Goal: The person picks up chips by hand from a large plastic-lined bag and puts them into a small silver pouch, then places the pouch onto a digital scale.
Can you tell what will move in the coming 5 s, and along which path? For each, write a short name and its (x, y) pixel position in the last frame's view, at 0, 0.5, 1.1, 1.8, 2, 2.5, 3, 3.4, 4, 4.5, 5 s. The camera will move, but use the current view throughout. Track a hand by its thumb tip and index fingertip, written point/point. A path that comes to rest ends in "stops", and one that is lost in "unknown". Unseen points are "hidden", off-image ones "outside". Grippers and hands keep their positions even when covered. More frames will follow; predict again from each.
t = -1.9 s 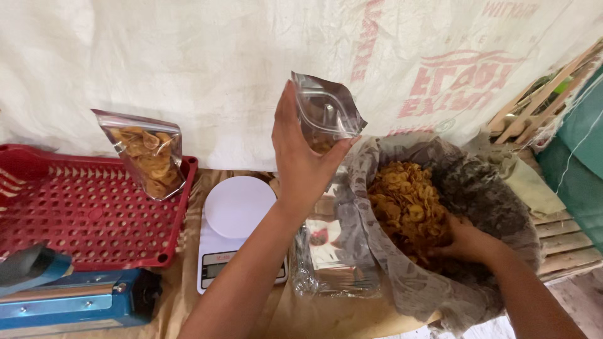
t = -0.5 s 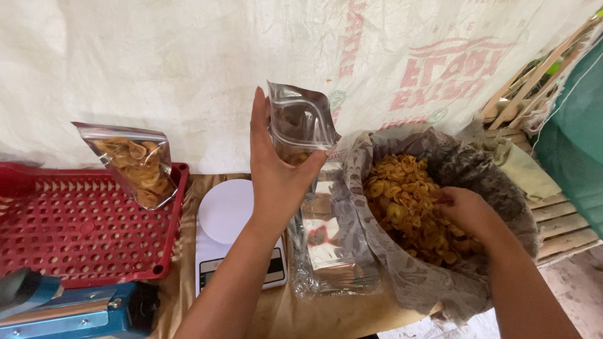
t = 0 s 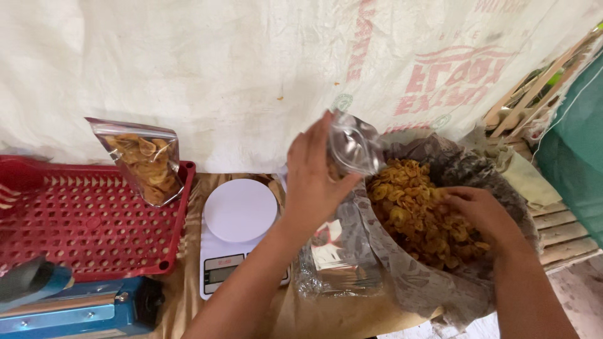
silver zip pouch: (352, 147) (367, 163) (348, 152) (368, 166) (361, 162) (334, 147) (346, 150) (367, 165) (345, 151) stops
yellow banana chip: hidden hidden hidden hidden hidden hidden (417, 174) (391, 152) hidden hidden hidden
left hand: (370, 178)/(326, 115) (371, 190)/(342, 132) (364, 179)/(319, 123) (371, 194)/(340, 136) (370, 190)/(332, 132) (355, 172)/(302, 118) (359, 181)/(313, 124) (373, 194)/(340, 137) (358, 179)/(312, 124) stops
right hand: (447, 197)/(441, 192) (396, 155)/(390, 134) (426, 196)/(425, 188) (413, 156)/(412, 141) (414, 139)/(413, 124) (412, 188)/(406, 183) (396, 174)/(398, 170) (406, 152)/(401, 136) (403, 184)/(402, 175) (390, 206)/(388, 192) (432, 162)/(425, 158)

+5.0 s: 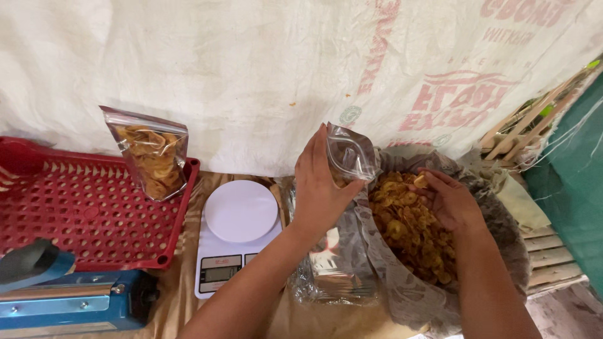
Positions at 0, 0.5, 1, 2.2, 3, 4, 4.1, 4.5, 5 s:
left hand: (362, 183)/(321, 126) (362, 182)/(321, 127) (362, 183)/(322, 127) (376, 189)/(329, 129) (373, 185)/(329, 128) stops
right hand: (430, 175)/(422, 170) (442, 181)/(438, 178) (439, 187)/(435, 178) (404, 164)/(397, 155) (434, 169)/(428, 167) (448, 176)/(447, 170) (445, 178)/(446, 170) (439, 186)/(436, 171) (393, 206)/(389, 195)

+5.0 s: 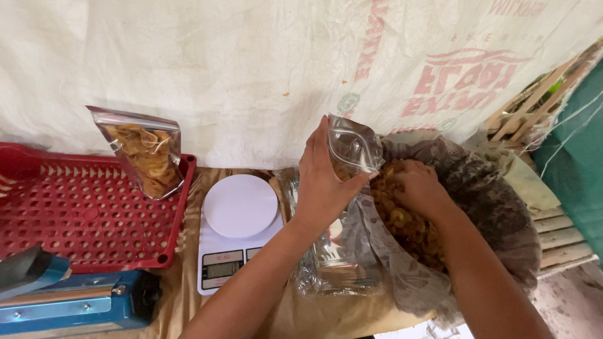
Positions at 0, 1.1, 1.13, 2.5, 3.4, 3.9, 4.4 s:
silver zip pouch: (353, 149) (367, 165) (365, 165) (357, 159) (347, 151) (368, 168) (367, 164)
left hand: (369, 176)/(322, 118) (374, 195)/(342, 135) (373, 194)/(341, 134) (368, 188)/(330, 129) (360, 176)/(319, 118) (375, 196)/(344, 137) (374, 193)/(340, 133)
right hand: (397, 196)/(392, 185) (402, 145)/(395, 135) (400, 152)/(394, 140) (399, 155)/(394, 147) (396, 195)/(387, 183) (421, 160)/(423, 150) (399, 185)/(402, 180)

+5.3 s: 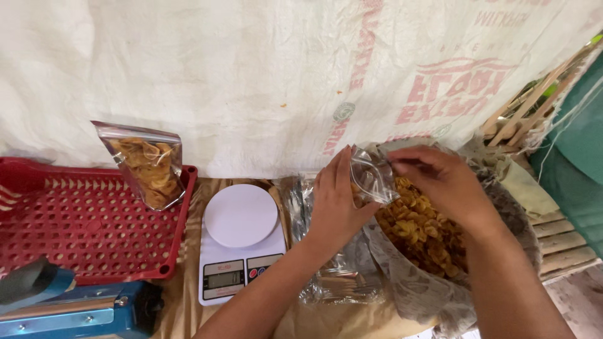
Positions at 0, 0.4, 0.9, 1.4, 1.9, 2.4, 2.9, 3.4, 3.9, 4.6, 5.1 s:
silver zip pouch: (371, 177) (370, 173) (376, 179) (357, 162) (358, 163) (360, 164) (364, 169) (374, 177) (369, 173) stops
left hand: (376, 205)/(347, 147) (377, 202)/(343, 145) (381, 208)/(352, 149) (367, 190)/(330, 133) (368, 192)/(330, 134) (369, 192)/(331, 134) (370, 199)/(339, 141) (378, 203)/(351, 147) (375, 201)/(344, 144) stops
right hand: (399, 170)/(394, 157) (427, 204)/(428, 203) (411, 166)/(408, 156) (419, 232)/(408, 223) (436, 200)/(431, 183) (421, 203)/(421, 192) (414, 209)/(410, 203) (421, 176)/(419, 166) (425, 221)/(411, 203) (422, 191)/(416, 179) (411, 190)/(410, 182)

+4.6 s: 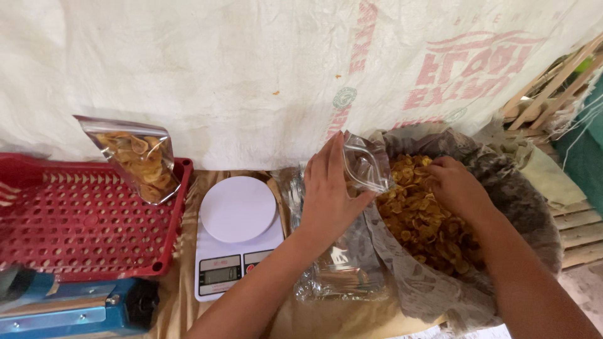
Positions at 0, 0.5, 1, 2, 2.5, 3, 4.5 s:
silver zip pouch: (366, 165) (368, 167) (369, 169) (366, 169) (367, 169) (366, 166) (343, 153)
yellow banana chip: hidden hidden hidden (424, 167) (419, 137) hidden hidden
left hand: (373, 193)/(337, 134) (373, 194)/(339, 136) (374, 197)/(343, 137) (375, 198)/(338, 136) (375, 198)/(339, 137) (372, 193)/(336, 135) (365, 178)/(311, 121)
right hand: (429, 182)/(422, 169) (416, 180)/(416, 172) (431, 165)/(435, 154) (414, 175)/(416, 171) (418, 145)/(424, 138) (399, 189)/(392, 172) (394, 216)/(384, 196)

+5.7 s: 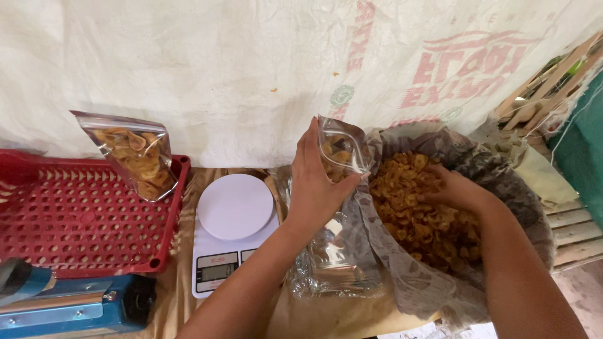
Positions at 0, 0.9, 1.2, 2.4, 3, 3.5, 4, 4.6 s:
silver zip pouch: (342, 149) (373, 167) stops
left hand: (358, 176)/(313, 118) (379, 196)/(344, 136) stops
right hand: (420, 200)/(426, 166) (413, 152)/(412, 137) (417, 167)/(420, 159) (456, 177)/(453, 174) (426, 180)/(429, 176) (429, 180)/(431, 173) (424, 173)/(427, 170) (428, 186)/(430, 176)

